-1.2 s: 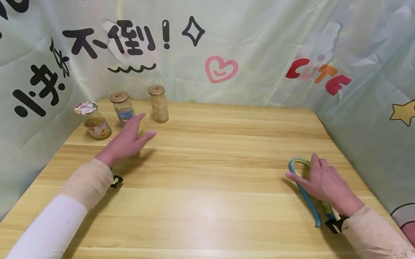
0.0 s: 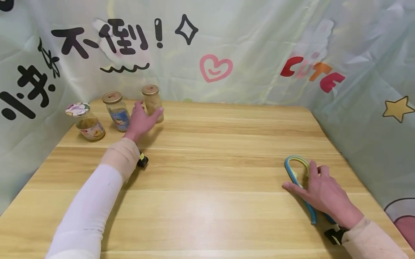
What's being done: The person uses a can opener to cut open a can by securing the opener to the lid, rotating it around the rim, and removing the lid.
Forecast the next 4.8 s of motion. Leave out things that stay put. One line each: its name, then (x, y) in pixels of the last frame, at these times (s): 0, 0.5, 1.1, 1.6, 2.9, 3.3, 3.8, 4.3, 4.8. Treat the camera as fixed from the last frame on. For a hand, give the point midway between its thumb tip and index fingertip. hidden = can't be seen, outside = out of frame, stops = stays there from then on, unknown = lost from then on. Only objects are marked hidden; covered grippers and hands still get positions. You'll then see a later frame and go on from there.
glass jar with pale contents: (153, 106) (154, 105) (155, 105) (157, 107) (190, 117) (198, 120) (212, 126) (231, 133) (241, 136)
gold jar lid with white underside: (150, 90) (150, 89) (151, 90) (154, 91) (189, 101) (198, 104) (214, 111) (233, 118) (245, 121)
left hand: (153, 103) (155, 98) (156, 94) (161, 97) (198, 108) (207, 110) (222, 116) (241, 125) (253, 127)
right hand: (304, 175) (306, 172) (306, 178) (308, 186) stops

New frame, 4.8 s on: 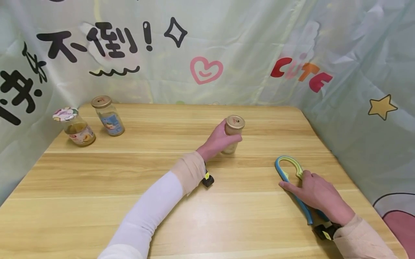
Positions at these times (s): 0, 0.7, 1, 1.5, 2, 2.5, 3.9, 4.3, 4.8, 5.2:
blue and yellow jar opener: (301, 187) (295, 183) (298, 171) (290, 142) (274, 122) (271, 127) (266, 130) (263, 132) stops
left hand: (243, 128) (249, 133) stops
right hand: (297, 186) (293, 179) (294, 170) (283, 136) (268, 119) (265, 124) (260, 129) (261, 137) (258, 142) (259, 143)

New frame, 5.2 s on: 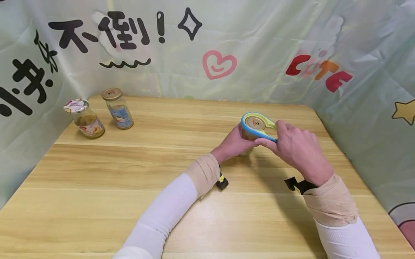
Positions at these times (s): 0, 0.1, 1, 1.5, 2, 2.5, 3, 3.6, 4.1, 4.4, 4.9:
right hand: (274, 144) (275, 144) (272, 137) (272, 141) (272, 141) (272, 141) (273, 140) (273, 137) (272, 134) stops

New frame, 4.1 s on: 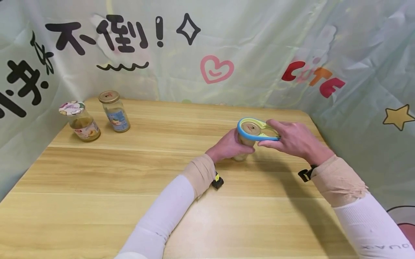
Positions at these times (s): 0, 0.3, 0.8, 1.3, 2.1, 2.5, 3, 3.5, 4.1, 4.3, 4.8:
gold jar lid with white underside: (251, 129) (251, 128) (252, 127) (255, 125) (268, 117) (274, 117) (274, 120) (268, 129) (269, 147) (265, 156) (255, 170)
blue and yellow jar opener: (275, 133) (275, 133) (277, 132) (279, 131) (287, 129) (286, 132) (280, 141) (274, 150) (275, 168) (272, 178) (264, 194)
right hand: (268, 138) (269, 138) (269, 136) (271, 134) (280, 129) (285, 132) (283, 137) (278, 145) (279, 163) (276, 173) (268, 187)

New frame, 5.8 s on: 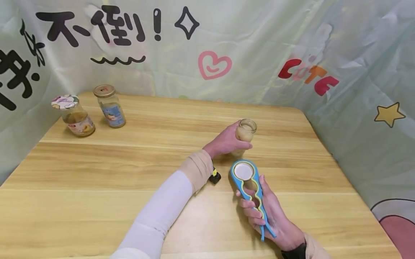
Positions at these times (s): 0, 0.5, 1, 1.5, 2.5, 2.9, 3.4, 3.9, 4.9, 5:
blue and yellow jar opener: (252, 195) (249, 194) (248, 195) (247, 194) (246, 195) (247, 195) (246, 196) (245, 198) (246, 172) (246, 167)
left hand: (256, 136) (256, 136) (256, 135) (257, 135) (257, 135) (255, 132) (244, 116) (207, 106) (122, 91) (116, 89)
right hand: (255, 185) (253, 184) (253, 185) (249, 185) (248, 185) (248, 186) (247, 187) (246, 189) (247, 162) (247, 158)

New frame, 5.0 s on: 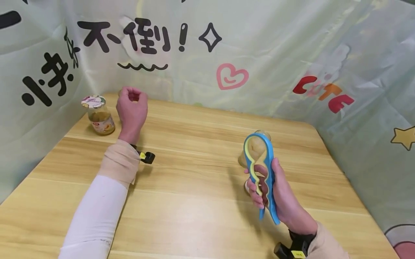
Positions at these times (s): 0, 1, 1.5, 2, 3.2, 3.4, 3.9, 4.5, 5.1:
blue and yellow jar opener: (262, 176) (256, 163) (256, 160) (255, 158) (251, 157) (252, 158) (252, 154) (251, 153) (249, 154)
gold-lidded jar with blue label: (132, 109) (132, 109) (132, 109) (142, 112) (174, 123) (180, 126) (192, 132) (202, 138) (210, 143)
left hand: (143, 93) (129, 93) (135, 97) (147, 99) (185, 112) (192, 116) (205, 125) (217, 132) (226, 138)
right hand: (263, 167) (258, 156) (259, 154) (258, 151) (250, 151) (250, 154) (251, 155) (249, 153) (246, 153)

